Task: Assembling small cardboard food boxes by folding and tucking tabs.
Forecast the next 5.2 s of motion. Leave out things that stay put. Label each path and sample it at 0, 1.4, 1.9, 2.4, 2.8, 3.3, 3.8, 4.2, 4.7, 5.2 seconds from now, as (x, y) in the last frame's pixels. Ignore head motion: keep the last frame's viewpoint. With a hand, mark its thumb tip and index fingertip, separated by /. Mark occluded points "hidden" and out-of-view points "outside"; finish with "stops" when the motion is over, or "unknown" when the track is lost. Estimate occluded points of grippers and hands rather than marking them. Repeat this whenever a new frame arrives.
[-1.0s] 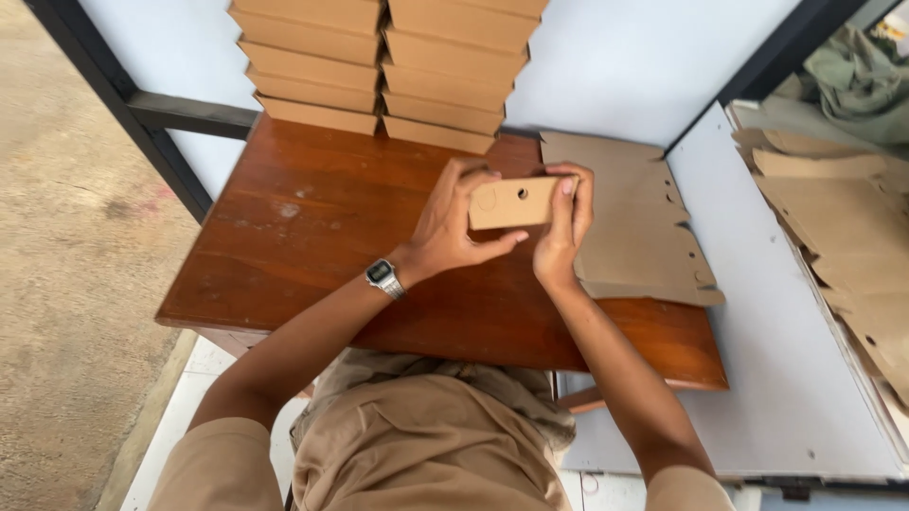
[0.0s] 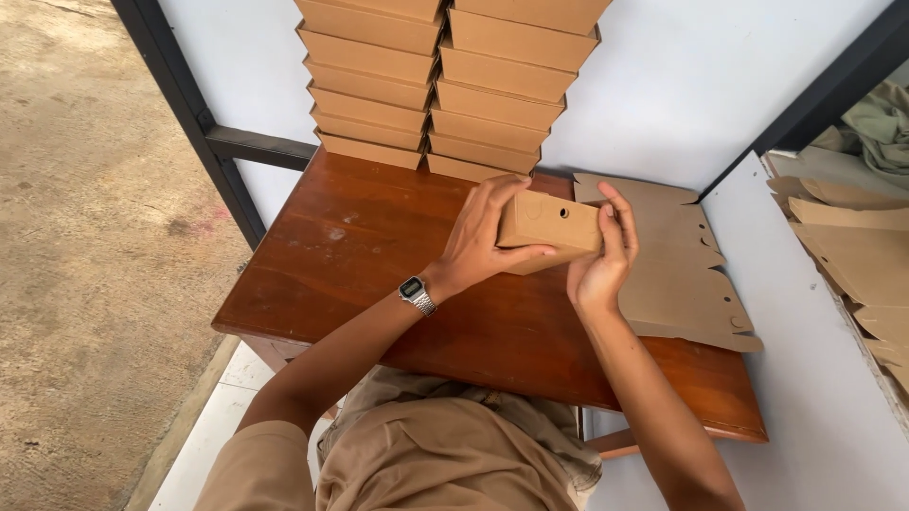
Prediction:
small brown cardboard food box: (548, 230) (549, 238) (548, 234) (550, 238) (544, 232) (543, 234) (546, 227) (555, 226) (521, 232) (523, 225)
left hand: (552, 250)/(530, 182) (554, 263)/(550, 217) (550, 259)/(547, 213) (546, 259)/(559, 223) (547, 253)/(558, 217) (545, 252)/(557, 219) (549, 248)/(554, 206) (544, 245)/(517, 180) (525, 205)/(503, 143) (546, 233)/(526, 173)
right hand: (607, 214)/(605, 191) (572, 227)/(573, 208) (573, 223)/(568, 214) (574, 223)/(566, 218) (574, 217)/(564, 215) (574, 216)/(564, 214) (562, 225)/(573, 206) (619, 204)/(608, 200) (589, 212)/(588, 206) (559, 222)/(563, 226)

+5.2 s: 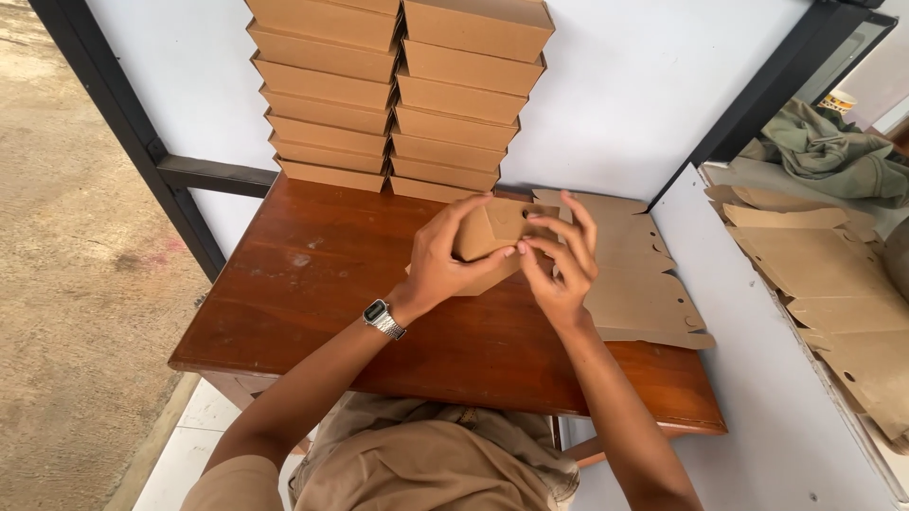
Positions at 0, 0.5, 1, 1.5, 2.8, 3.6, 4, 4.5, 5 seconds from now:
small brown cardboard food box: (487, 241) (465, 248) (472, 249) (467, 249) (467, 240) (505, 227) (500, 228) (497, 213) (542, 223)
left hand: (509, 249)/(486, 192) (504, 251)/(503, 221) (506, 262)/(509, 231) (506, 272)/(499, 229) (405, 206)/(440, 206) (470, 211)/(468, 171) (441, 185)/(449, 177) (441, 177)/(428, 186) (503, 257)/(509, 206)
right hand: (521, 237)/(525, 240) (504, 245)/(510, 247) (515, 238)/(517, 233) (518, 234)/(509, 225) (501, 253)/(503, 233) (473, 268)/(473, 249) (459, 270)/(456, 257) (553, 276)/(566, 182) (490, 254)/(551, 198)

